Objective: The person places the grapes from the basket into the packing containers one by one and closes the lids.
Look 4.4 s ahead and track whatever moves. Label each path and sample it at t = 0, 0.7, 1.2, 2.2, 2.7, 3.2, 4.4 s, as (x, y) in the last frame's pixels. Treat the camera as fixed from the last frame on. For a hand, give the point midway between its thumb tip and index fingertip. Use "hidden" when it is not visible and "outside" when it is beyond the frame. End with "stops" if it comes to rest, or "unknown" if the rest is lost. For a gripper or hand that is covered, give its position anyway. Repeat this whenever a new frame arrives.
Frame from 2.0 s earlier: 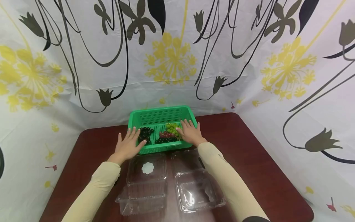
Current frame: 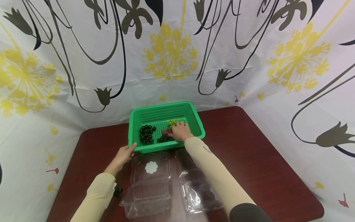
red grape bunch: (166, 133) (166, 133) (166, 133) (168, 131) (167, 120) (165, 120) (163, 117)
left hand: (138, 149) (138, 148) (139, 147) (137, 148) (137, 148) (136, 147) (125, 168)
right hand: (173, 132) (176, 137) (174, 132) (175, 129) (174, 120) (169, 116) (168, 111)

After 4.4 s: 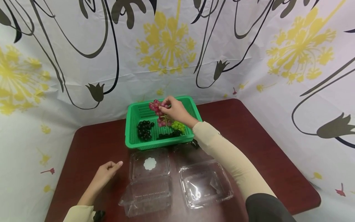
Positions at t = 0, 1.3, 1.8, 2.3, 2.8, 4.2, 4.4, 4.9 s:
red grape bunch: (160, 113) (150, 140) (150, 155) (151, 165) (150, 177) (145, 191) stops
left hand: (122, 167) (129, 192) (128, 193) (128, 195) (131, 198) stops
right hand: (165, 107) (153, 134) (154, 149) (154, 159) (152, 172) (150, 190) (150, 192) (151, 194)

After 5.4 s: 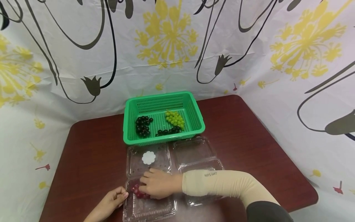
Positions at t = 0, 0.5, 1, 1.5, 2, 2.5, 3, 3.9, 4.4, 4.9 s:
red grape bunch: (142, 191) (143, 192) (149, 189) stops
right hand: (150, 195) (143, 188) (143, 153) (154, 121) (164, 115) (170, 121) (171, 126) (173, 131) stops

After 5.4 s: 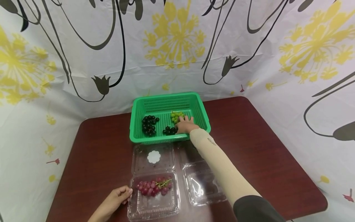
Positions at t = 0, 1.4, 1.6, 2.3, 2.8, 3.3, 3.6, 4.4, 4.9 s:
black grape bunch: (171, 131) (173, 129) (171, 127) (169, 120) (166, 118) (162, 118) (158, 119) (148, 143) (147, 168)
right hand: (178, 131) (179, 134) (178, 132) (174, 124) (171, 122) (167, 121) (165, 123) (158, 148) (158, 174)

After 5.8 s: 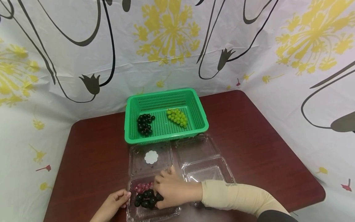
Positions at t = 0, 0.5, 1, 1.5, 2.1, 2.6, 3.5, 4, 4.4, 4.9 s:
black grape bunch: (149, 199) (151, 201) (150, 206) (152, 206) (154, 207) (156, 207) (156, 208) (159, 208) stops
left hand: (133, 198) (133, 198) (133, 198) (133, 198) (133, 198) (133, 198) (134, 198) (134, 196) (129, 186) (133, 176)
right hand: (160, 202) (162, 205) (162, 209) (163, 210) (167, 208) (169, 201) (170, 205) (167, 203) (174, 167) (180, 155)

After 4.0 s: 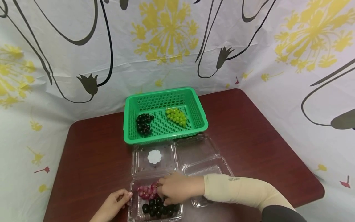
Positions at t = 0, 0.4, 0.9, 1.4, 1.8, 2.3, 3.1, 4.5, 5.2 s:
left hand: (134, 197) (129, 186) (133, 176) (135, 175) (135, 176) (135, 177) (133, 173) (126, 162) (124, 159)
right hand: (168, 203) (174, 166) (180, 154) (180, 156) (180, 155) (178, 155) (177, 156) (172, 148) (171, 146)

